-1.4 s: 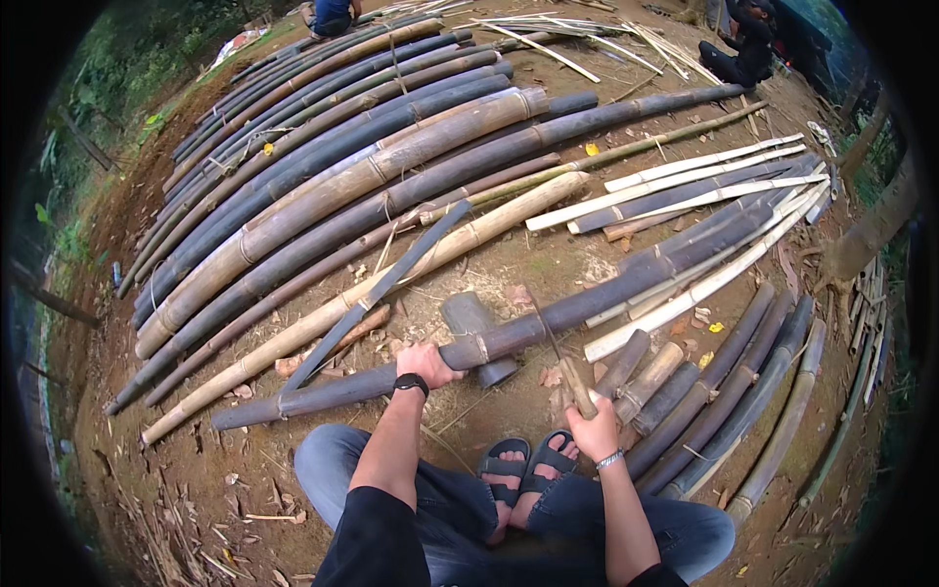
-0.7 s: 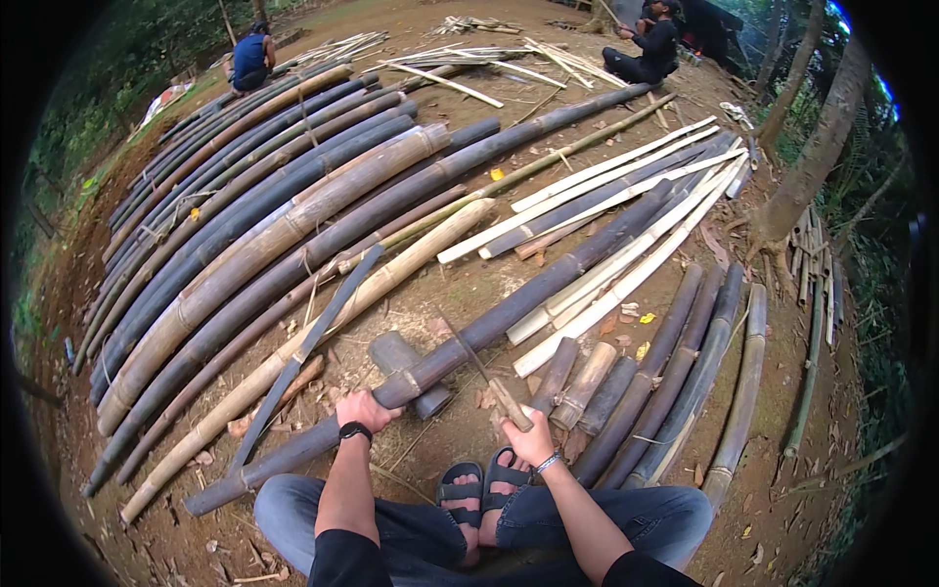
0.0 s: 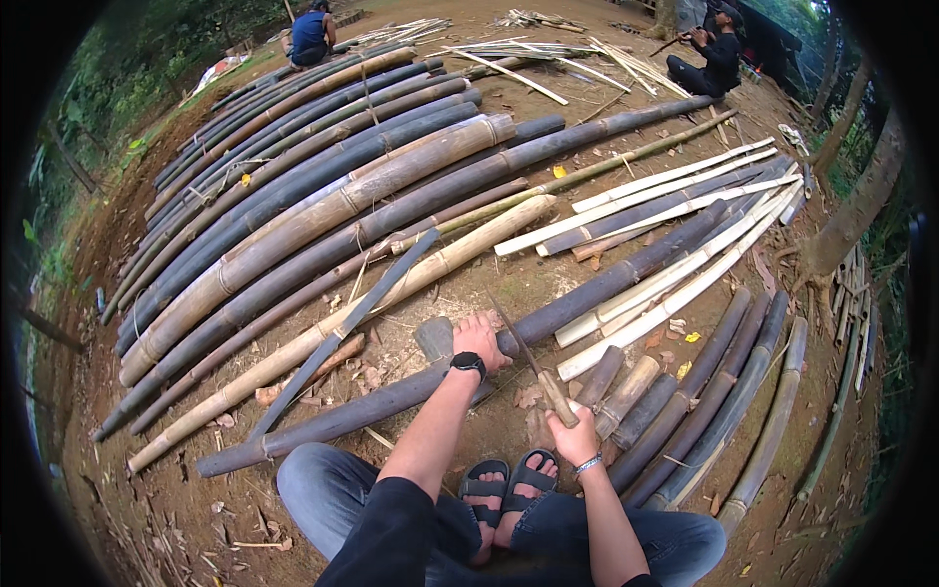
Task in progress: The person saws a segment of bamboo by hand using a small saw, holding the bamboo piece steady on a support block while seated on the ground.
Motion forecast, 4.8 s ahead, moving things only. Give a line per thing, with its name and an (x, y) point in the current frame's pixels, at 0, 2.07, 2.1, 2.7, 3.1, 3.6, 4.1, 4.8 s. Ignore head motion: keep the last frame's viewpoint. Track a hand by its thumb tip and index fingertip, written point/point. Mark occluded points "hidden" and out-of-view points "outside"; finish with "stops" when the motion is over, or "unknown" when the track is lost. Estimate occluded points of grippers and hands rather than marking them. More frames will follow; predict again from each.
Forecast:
hand saw with wooden handle: (536, 367) (543, 379) (544, 381) (541, 366) (547, 390) (540, 356) (559, 378) (550, 359)
left hand: (509, 359)/(479, 321) (502, 362)/(490, 348) (502, 363)/(490, 349) (502, 361)/(490, 349) (494, 358)/(484, 348) (503, 358)/(493, 349) stops
right hand: (549, 411)/(552, 412) (558, 424)/(560, 421) (554, 429)/(556, 425) (554, 406)/(554, 405) (553, 420)/(553, 421) (552, 404)/(555, 405) (573, 414)/(577, 421) (562, 409)/(564, 410)

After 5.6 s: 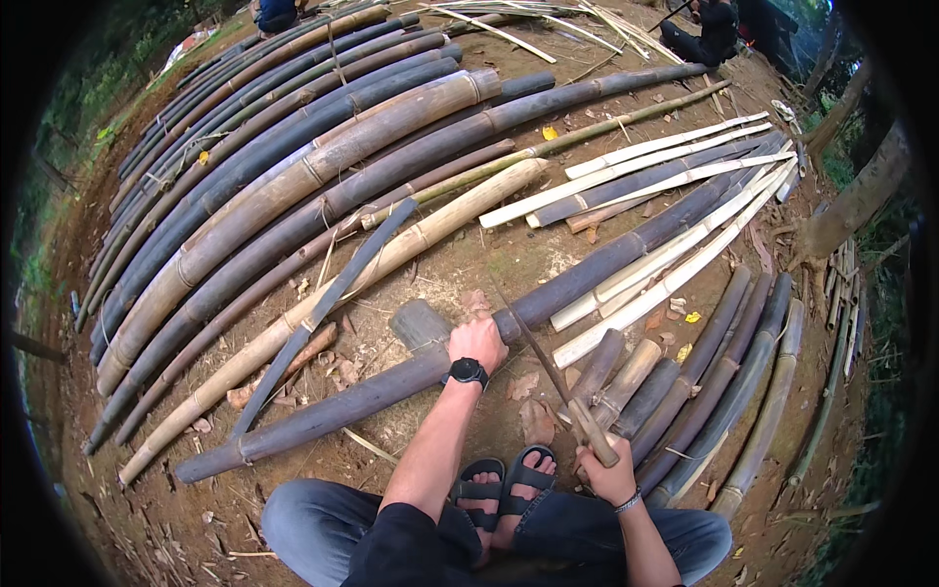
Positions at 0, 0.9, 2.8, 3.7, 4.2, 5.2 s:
hand saw with wooden handle: (562, 389) (560, 376) (536, 360) (590, 315) (597, 304) (570, 332)
long dark bamboo pole: (508, 324) (509, 327) (507, 332) (513, 329) (509, 328) (472, 314)
left hand: (496, 340)/(482, 329) (498, 339)/(487, 330) (498, 352)/(478, 333) (509, 353)/(484, 311) (496, 354)/(479, 324) (456, 347)/(432, 294)
right hand: (576, 435)/(576, 434) (576, 434)/(577, 433) (546, 403)/(548, 401) (599, 386)/(602, 385) (600, 382)/(602, 387) (579, 401)/(585, 394)

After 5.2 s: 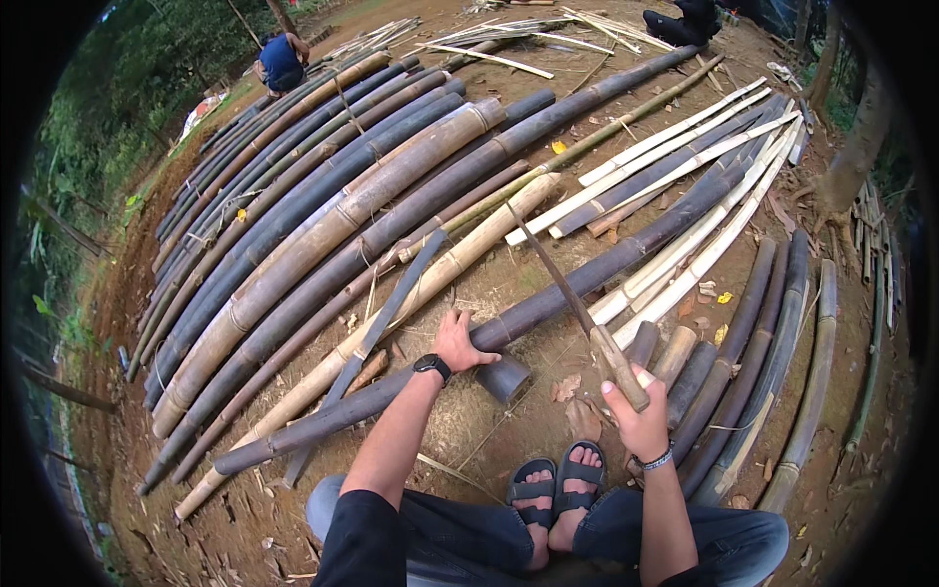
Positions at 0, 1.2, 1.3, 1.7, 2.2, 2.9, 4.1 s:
hand saw with wooden handle: (588, 324) (551, 382) (551, 384) (550, 381) (566, 388) (570, 379) (553, 344)
left hand: (495, 359)/(467, 314) (467, 362)/(444, 331) (469, 361)/(443, 329) (471, 368)/(452, 346) (486, 365)/(469, 344) (505, 360)/(481, 338) (505, 366)/(483, 345)
right hand: (605, 387)/(612, 380) (568, 429)/(574, 429) (569, 431)/(574, 432) (573, 431)/(575, 432) (583, 436)/(586, 437) (587, 423)/(592, 424) (565, 395)/(570, 397)

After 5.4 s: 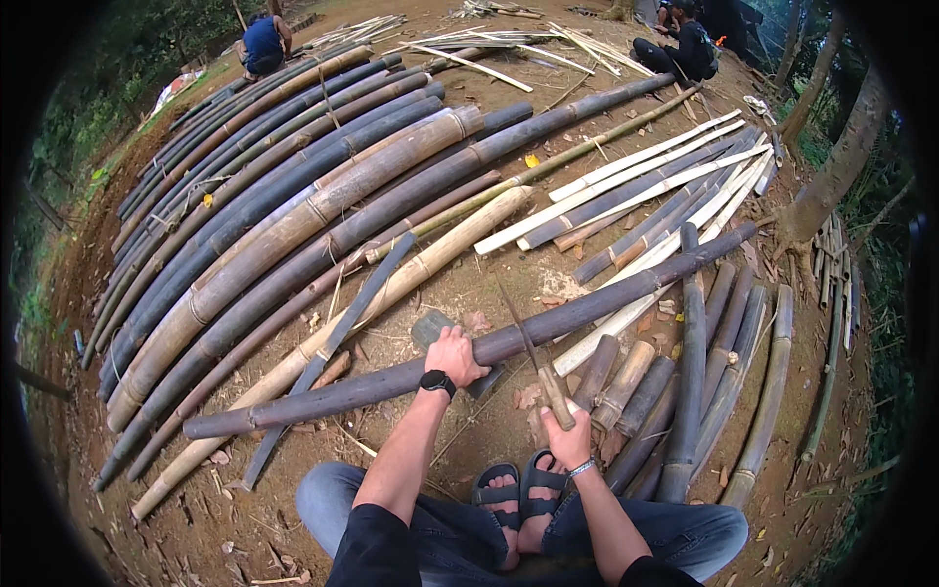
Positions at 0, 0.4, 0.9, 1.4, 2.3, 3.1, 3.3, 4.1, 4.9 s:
hand saw with wooden handle: (537, 362) (549, 357) (547, 351) (554, 354) (551, 347) (563, 339) (568, 360) (565, 383) (557, 360)
long dark bamboo pole: (493, 346) (500, 341) (508, 333) (512, 335) (512, 339) (515, 342) (511, 342) (514, 336) (510, 334)
left hand: (487, 369)/(466, 340) (499, 363)/(479, 334) (522, 356)/(501, 321) (517, 346)/(506, 326) (520, 348)/(507, 327) (519, 353)/(508, 330) (513, 345)/(508, 332) (524, 348)/(511, 326) (521, 347)/(506, 323)
right hand: (546, 407)/(550, 410) (556, 403)/(560, 405) (547, 391)/(551, 397) (557, 398)/(560, 397) (551, 385)/(556, 390) (563, 350)/(567, 357) (580, 388)/(579, 394) (570, 422)/(573, 427) (565, 415)/(568, 417)

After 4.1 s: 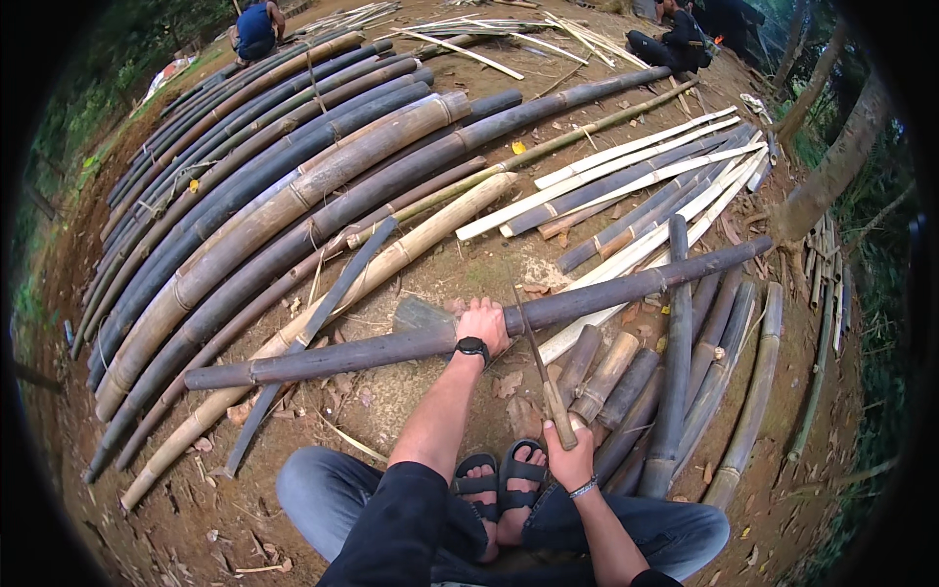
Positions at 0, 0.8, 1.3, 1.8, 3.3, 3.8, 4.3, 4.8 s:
hand saw with wooden handle: (543, 374) (536, 351) (535, 359) (531, 359) (529, 338) (533, 347) (541, 373) (525, 351)
long dark bamboo pole: (494, 324) (490, 323) (482, 324) (477, 327) (479, 328) (478, 327) stops
right hand: (547, 414)/(551, 420) (543, 407)/(546, 410) (539, 411)/(540, 403) (536, 407)/(539, 407) (545, 393)/(545, 394) (543, 404)/(543, 389) (545, 416)/(545, 419) (539, 402)/(541, 402)

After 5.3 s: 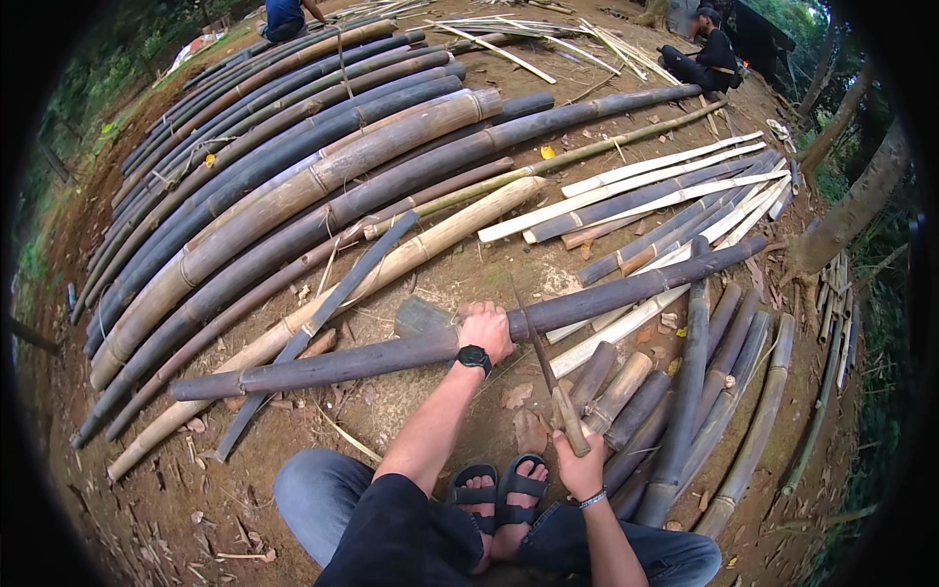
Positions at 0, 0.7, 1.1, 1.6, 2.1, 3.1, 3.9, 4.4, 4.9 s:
hand saw with wooden handle: (550, 379) (550, 373) (544, 367) (539, 366) (546, 385) (549, 374) (558, 373) (562, 403) (531, 404)
left hand: (510, 344)/(494, 319) (513, 344)/(496, 320) (491, 361)/(473, 306) (506, 348)/(486, 317) (506, 346)/(487, 326) (505, 345)/(485, 326) (517, 349)/(495, 331) (519, 360)/(500, 340) (485, 372)/(459, 345)
right hand: (553, 426)/(553, 423) (554, 432)/(555, 430) (544, 419)/(548, 422) (541, 424)/(544, 424) (547, 432)/(549, 427) (553, 432)/(553, 427) (561, 428)/(563, 434) (558, 458)/(557, 446) (533, 465)/(537, 465)

